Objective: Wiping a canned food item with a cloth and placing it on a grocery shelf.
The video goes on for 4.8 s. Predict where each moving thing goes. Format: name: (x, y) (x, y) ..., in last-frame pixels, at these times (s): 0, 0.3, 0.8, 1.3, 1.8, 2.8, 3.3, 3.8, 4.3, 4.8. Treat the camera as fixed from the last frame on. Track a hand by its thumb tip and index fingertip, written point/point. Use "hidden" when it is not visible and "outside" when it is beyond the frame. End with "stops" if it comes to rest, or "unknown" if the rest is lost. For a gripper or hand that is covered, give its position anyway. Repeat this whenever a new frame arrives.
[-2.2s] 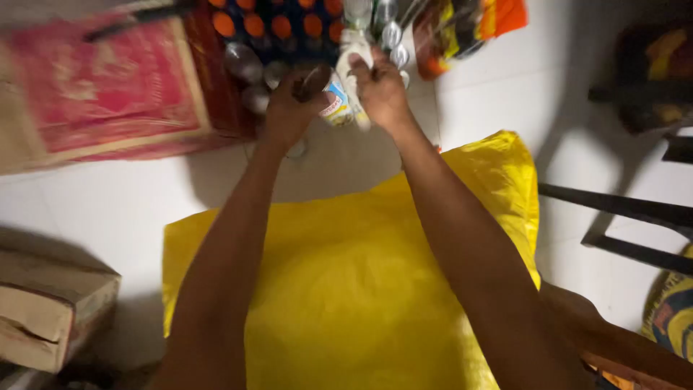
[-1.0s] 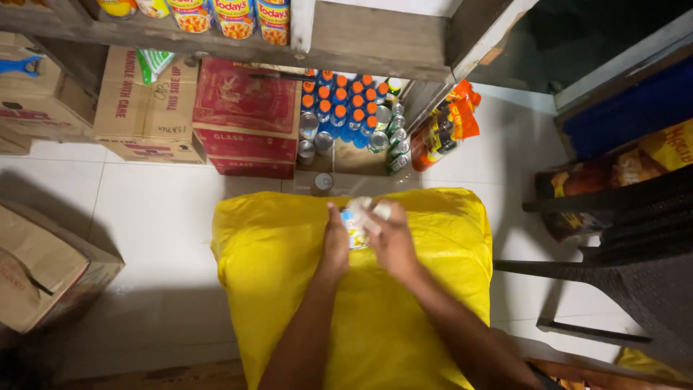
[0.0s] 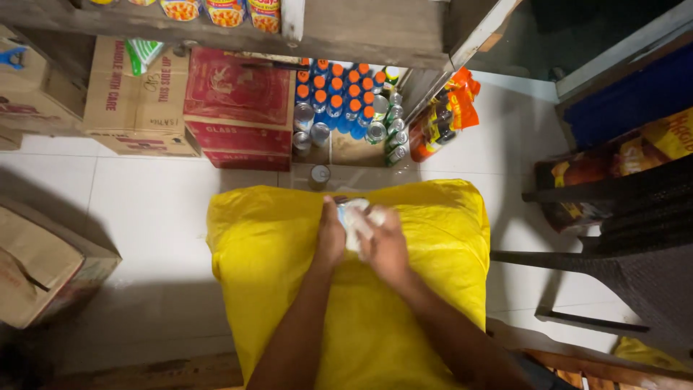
small can with blue and white label: (345, 219) (353, 225) (349, 227) (349, 232) (329, 215) (339, 211) (340, 210) (341, 228) (346, 238) (341, 220)
white wiping cloth: (361, 221) (398, 211) (388, 221) (387, 230) (392, 209) (359, 217) (347, 237) (354, 216) (358, 217) (380, 209)
left hand: (325, 195)/(346, 195) (320, 195)/(343, 197) (322, 194)/(345, 195) (326, 196)/(356, 203) (298, 192)/(326, 191) (317, 196)/(328, 201) (316, 194)/(328, 202) (316, 196)/(335, 205) (328, 198)/(349, 206) (309, 193)/(339, 202)
right hand: (357, 231)/(356, 210) (390, 209)/(388, 200) (407, 202)/(396, 201) (410, 191)/(389, 199) (405, 209)/(407, 197) (359, 226)/(365, 214) (343, 252)/(344, 241) (364, 210)/(365, 205) (352, 237)/(349, 222) (387, 218)/(385, 205)

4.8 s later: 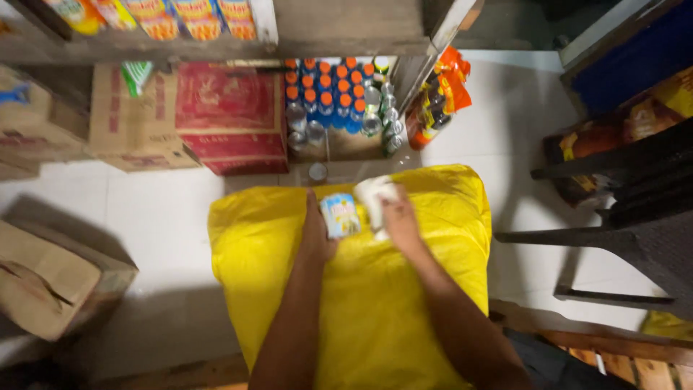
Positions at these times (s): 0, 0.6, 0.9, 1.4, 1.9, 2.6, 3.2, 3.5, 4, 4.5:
small can with blue and white label: (340, 216) (351, 226) (345, 213) (342, 212) (347, 205) (359, 219) (350, 208) (365, 215) (347, 214) (349, 209)
white wiping cloth: (376, 202) (361, 207) (367, 206) (348, 237) (345, 225) (393, 193) (352, 229) (390, 195) (363, 221) (374, 213)
left hand: (306, 192)/(337, 198) (319, 192)/(352, 203) (317, 190)/(339, 200) (319, 194)/(337, 204) (349, 201)/(346, 198) (334, 192)/(354, 196) (332, 188)/(348, 198) (356, 213)/(360, 198) (351, 202)/(347, 200) (328, 191)/(341, 191)
right hand: (384, 210)/(381, 197) (362, 214)/(359, 192) (370, 205)/(371, 193) (345, 244)/(337, 234) (345, 239)/(343, 219) (394, 189)/(396, 178) (349, 236)/(347, 223) (390, 191)/(394, 175) (358, 229)/(354, 216) (370, 216)/(369, 200)

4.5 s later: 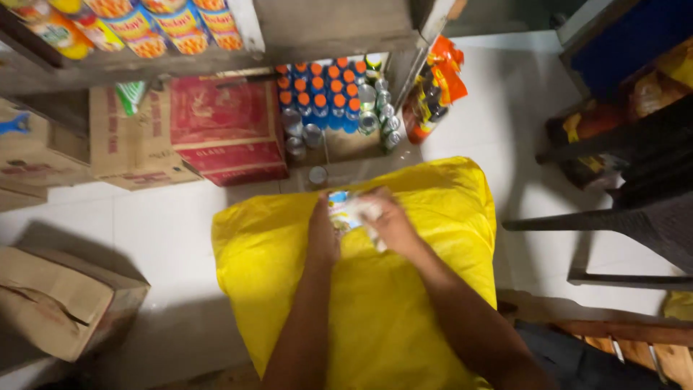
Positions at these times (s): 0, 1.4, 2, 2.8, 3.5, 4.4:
small can with blue and white label: (341, 210) (342, 213) (337, 211) (342, 216) (352, 224) (356, 222)
white wiping cloth: (365, 213) (349, 238) (346, 229) (363, 217) (372, 187) (369, 187)
left hand: (319, 194)/(332, 193) (324, 198)/(333, 204) (319, 198)/(332, 203) (326, 196)/(330, 201) (338, 199)/(346, 206) (365, 228)/(355, 217)
right hand: (362, 217)/(360, 201) (351, 247)/(348, 238) (346, 237)/(340, 227) (355, 220)/(349, 214) (368, 198)/(366, 185) (369, 196)/(367, 183)

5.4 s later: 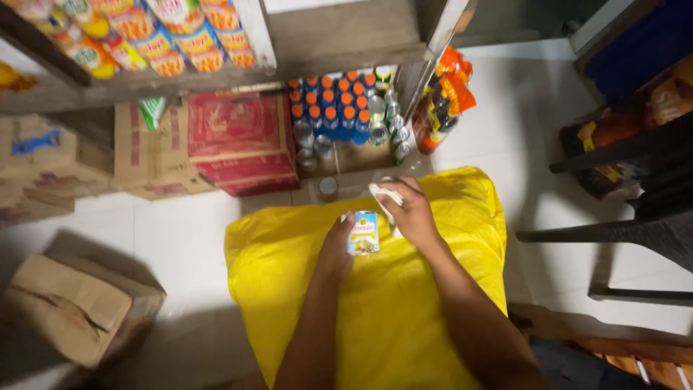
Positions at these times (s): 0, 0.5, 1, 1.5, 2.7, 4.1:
small can with blue and white label: (363, 234) (356, 230) (362, 227) (356, 224) (341, 216) (352, 222)
white wiping cloth: (386, 198) (368, 214) (382, 202) (371, 206) (346, 239) (379, 225)
left hand: (357, 218)/(363, 221) (337, 210)/(349, 215) (343, 215)/(356, 216) (333, 202)/(346, 207) (321, 211)/(336, 212) (341, 205)/(344, 207)
right hand: (379, 199)/(378, 188) (360, 218)/(357, 208) (377, 197)/(377, 185) (363, 209)/(361, 200) (342, 251)/(337, 238) (368, 221)/(370, 204)

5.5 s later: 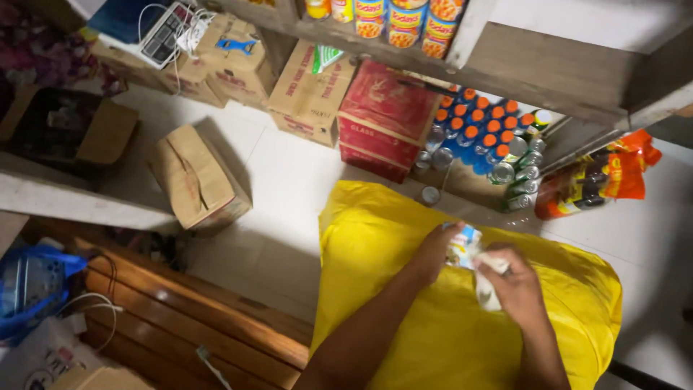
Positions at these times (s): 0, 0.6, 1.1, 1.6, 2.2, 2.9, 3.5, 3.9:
white wiping cloth: (488, 276) (485, 279) (482, 275) (464, 278) (476, 262) (486, 246) (476, 274) (472, 273)
left hand: (456, 227)/(465, 234) (460, 226)/(467, 241) (444, 218)/(455, 234) (456, 227)/(451, 233) (452, 222)/(447, 229) (461, 231)/(455, 243) (458, 225)/(451, 235) (458, 227)/(458, 236)
right hand: (480, 268)/(484, 260) (474, 271)/(477, 262) (478, 268)/(482, 255) (453, 285)/(453, 272) (478, 267)/(485, 244) (492, 241)/(494, 243) (473, 267)/(484, 256) (470, 277)/(471, 259)

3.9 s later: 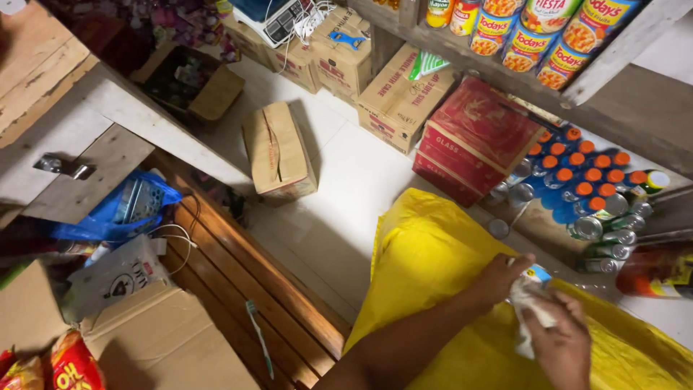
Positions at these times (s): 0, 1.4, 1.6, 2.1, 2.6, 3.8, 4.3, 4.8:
small can with blue and white label: (533, 277) (532, 283) (529, 279) (529, 302) (526, 288) (522, 279) (519, 276) (535, 305)
white wiping cloth: (531, 312) (561, 307) (531, 309) (559, 301) (554, 304) (560, 317) (545, 311) (575, 301)
left hand: (528, 260)/(522, 270) (524, 251)/(535, 269) (521, 253)/(525, 275) (533, 275)/(538, 276) (519, 255)/(531, 266) (513, 254)/(526, 268) (512, 250)/(525, 263) (531, 315)/(549, 281)
right hand: (526, 316)/(533, 298) (561, 304)/(567, 287) (531, 311)/(533, 290) (557, 299)/(564, 288) (545, 294)/(551, 285) (545, 318)/(551, 308) (534, 312)/(541, 299) (568, 301)/(578, 289)

